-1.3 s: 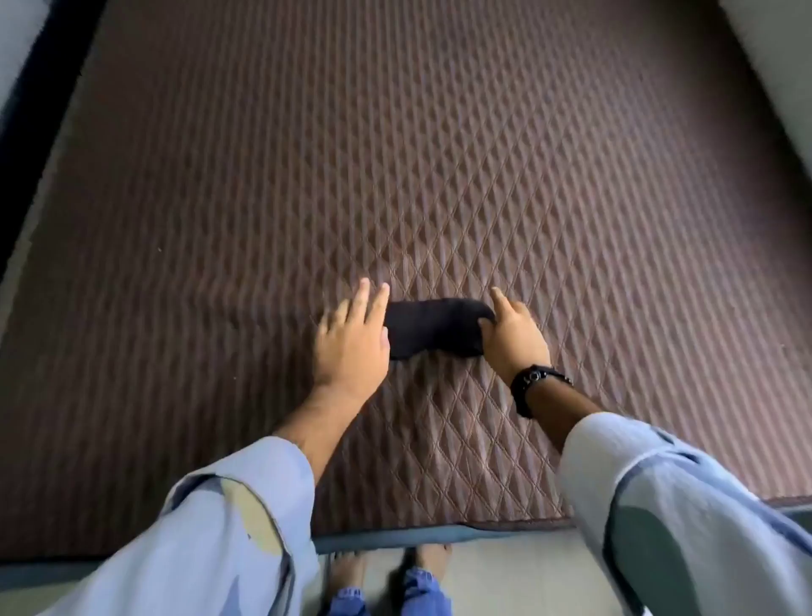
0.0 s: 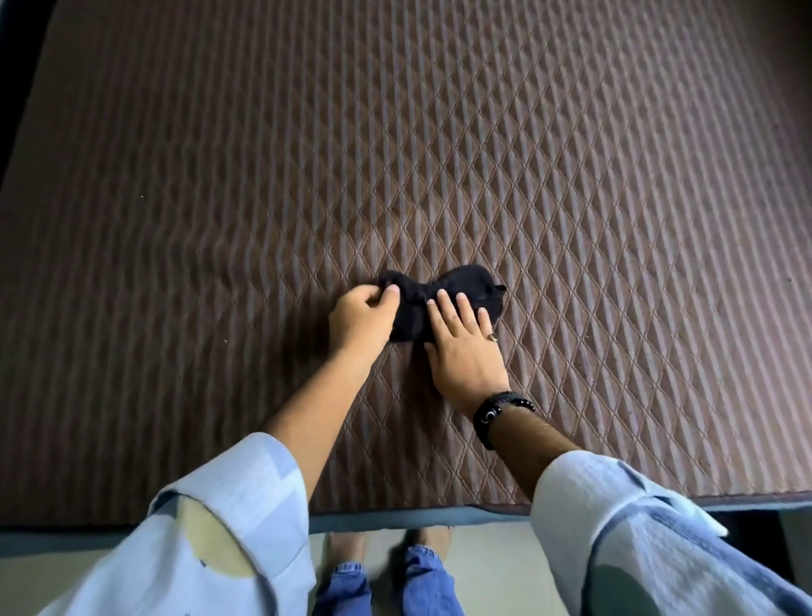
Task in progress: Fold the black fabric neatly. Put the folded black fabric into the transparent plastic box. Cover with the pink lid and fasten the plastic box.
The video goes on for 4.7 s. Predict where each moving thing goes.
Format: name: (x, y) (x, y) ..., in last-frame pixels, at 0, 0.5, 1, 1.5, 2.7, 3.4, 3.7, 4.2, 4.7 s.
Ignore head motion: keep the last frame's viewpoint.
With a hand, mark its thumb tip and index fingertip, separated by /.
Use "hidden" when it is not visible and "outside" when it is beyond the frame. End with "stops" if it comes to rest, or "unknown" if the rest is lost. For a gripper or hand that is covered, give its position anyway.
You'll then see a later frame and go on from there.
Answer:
black fabric: (434, 301) (470, 288) (512, 292) hidden hidden hidden hidden hidden hidden
left hand: (390, 285)/(390, 299) (486, 303)/(477, 293) (485, 311)/(466, 323) outside unknown
right hand: (431, 339)/(435, 298) (508, 345)/(501, 323) (523, 324)/(519, 324) outside unknown

